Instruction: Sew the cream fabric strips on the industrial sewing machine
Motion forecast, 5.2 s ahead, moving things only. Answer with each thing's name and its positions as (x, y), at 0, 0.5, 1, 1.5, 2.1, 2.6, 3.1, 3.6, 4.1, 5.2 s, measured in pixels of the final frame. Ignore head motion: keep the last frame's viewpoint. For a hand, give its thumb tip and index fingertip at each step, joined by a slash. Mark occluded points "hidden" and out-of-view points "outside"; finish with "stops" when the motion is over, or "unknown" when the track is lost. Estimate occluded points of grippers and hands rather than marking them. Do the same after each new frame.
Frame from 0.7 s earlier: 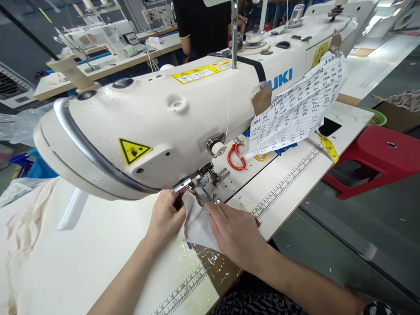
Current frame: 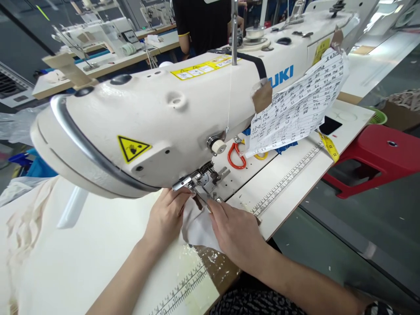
pale cream fabric piece: (199, 227) (217, 252) (215, 250) (217, 245) (214, 230) (207, 223) (206, 223) (183, 202) (176, 197) (164, 187)
wooden-handled awl: (207, 207) (234, 257) (233, 252) (229, 239) (221, 231) (213, 222) (215, 225) (239, 224) (242, 220) (209, 234)
left hand: (187, 198)/(192, 197) (197, 214)/(201, 197) (197, 219)/(199, 198) (198, 218)/(198, 195) (202, 225)/(202, 200) (195, 217)/(196, 197) (198, 219)/(199, 204) (205, 222)/(201, 201) (200, 225)/(202, 202) (196, 216)/(196, 197)
right hand: (217, 216)/(209, 202) (247, 265)/(230, 254) (245, 257)/(228, 245) (240, 246)/(225, 233) (234, 237)/(220, 228) (224, 228)/(212, 218) (224, 234)/(212, 222) (242, 231)/(231, 220) (244, 226)/(233, 218) (205, 235)/(198, 229)

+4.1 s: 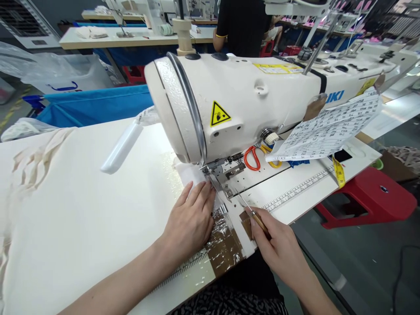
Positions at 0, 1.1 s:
pale cream fabric piece: (193, 179) (184, 166)
wooden-handled awl: (253, 214) (221, 218)
left hand: (210, 209)/(215, 189) (209, 200)/(211, 183)
right hand: (254, 219)/(243, 210) (218, 218)/(210, 212)

